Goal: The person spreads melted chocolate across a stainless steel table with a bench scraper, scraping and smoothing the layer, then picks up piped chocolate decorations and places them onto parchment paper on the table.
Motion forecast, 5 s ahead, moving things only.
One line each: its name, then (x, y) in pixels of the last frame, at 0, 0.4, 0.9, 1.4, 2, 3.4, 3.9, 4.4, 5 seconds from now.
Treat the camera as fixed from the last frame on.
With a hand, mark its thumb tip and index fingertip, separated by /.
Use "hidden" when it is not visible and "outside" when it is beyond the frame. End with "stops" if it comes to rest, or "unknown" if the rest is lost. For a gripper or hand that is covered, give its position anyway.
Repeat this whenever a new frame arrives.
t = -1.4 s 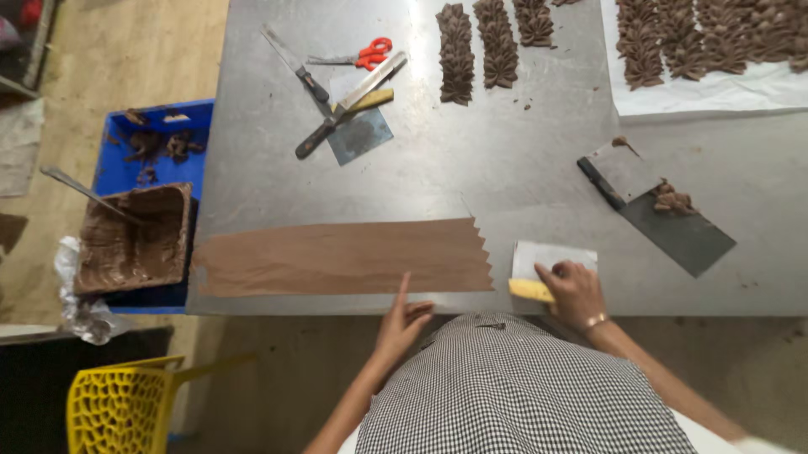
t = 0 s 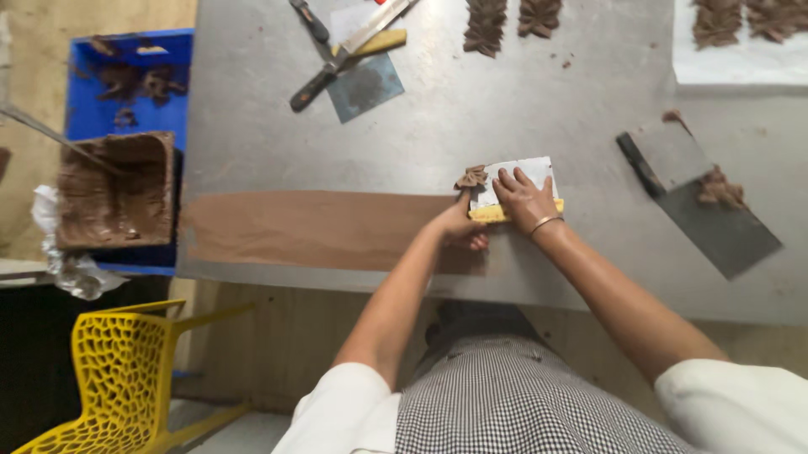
yellow-handled bench scraper: (515, 192) (511, 191) (501, 181) (501, 181) (501, 181) (474, 205) (503, 116) stops
black-handled bench scraper: (664, 156) (664, 156) (664, 156) (664, 156) (664, 156) (664, 156) (663, 155) (557, 244) (557, 244)
chocolate fan decoration: (471, 179) (461, 172) (484, 173) (489, 188) (497, 173) outside outside stops
dark rectangular metal scraper sheet: (721, 227) (721, 227) (721, 227) (721, 227) (721, 227) (721, 227) (721, 227) (721, 227) (695, 189)
clump of chocolate scraps: (720, 189) (720, 189) (720, 189) (720, 189) (720, 189) (720, 189) (720, 189) (720, 189) (710, 170)
left hand: (486, 226)/(477, 189) (475, 208)/(466, 183) (476, 163)/(443, 145) (476, 196)/(446, 157) (484, 181)/(465, 149) (449, 232)/(470, 211) (461, 184)/(479, 145) (383, 245)/(385, 216) (366, 250)/(372, 226)
right hand: (504, 205)/(493, 180) (475, 189)/(472, 159) (488, 185)/(486, 173) (492, 196)/(491, 188) (491, 186)/(490, 187) outside (589, 182)/(592, 158) (605, 248)/(614, 225) (706, 199)/(703, 197)

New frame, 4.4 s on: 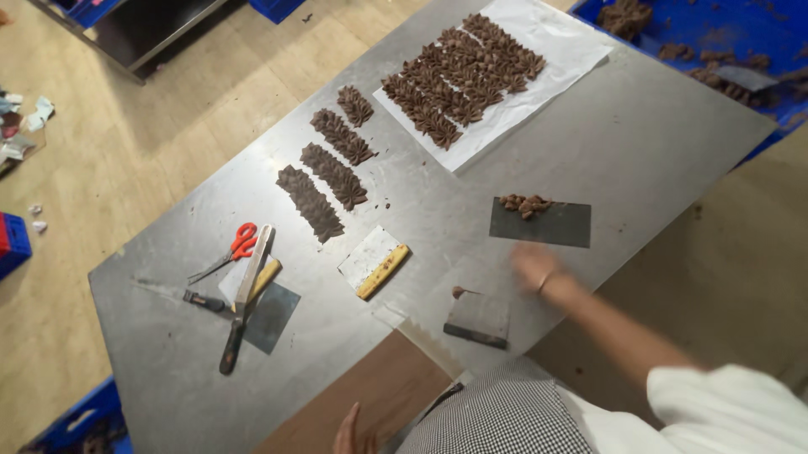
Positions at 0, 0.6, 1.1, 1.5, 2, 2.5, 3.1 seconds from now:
black-handled bench scraper: (477, 318) (477, 318) (477, 318) (483, 340) (506, 377) (484, 394) (471, 369)
dark rectangular metal scraper sheet: (540, 222) (524, 212) (503, 238) (533, 228) stops
clump of chocolate scraps: (525, 204) (520, 197) (503, 220) (528, 207) stops
left hand: (374, 422)/(357, 396) (362, 440)/(351, 415) (362, 450)/(354, 418) outside/(356, 429) (467, 414)/(456, 385) (464, 401)/(464, 378) (451, 379)/(451, 360)
right hand: (524, 283)/(514, 264) (545, 206)/(544, 206) (508, 222)/(518, 230) (484, 343)/(466, 319) (510, 381)/(492, 356) (485, 388)/(474, 366) (469, 367)/(458, 349)

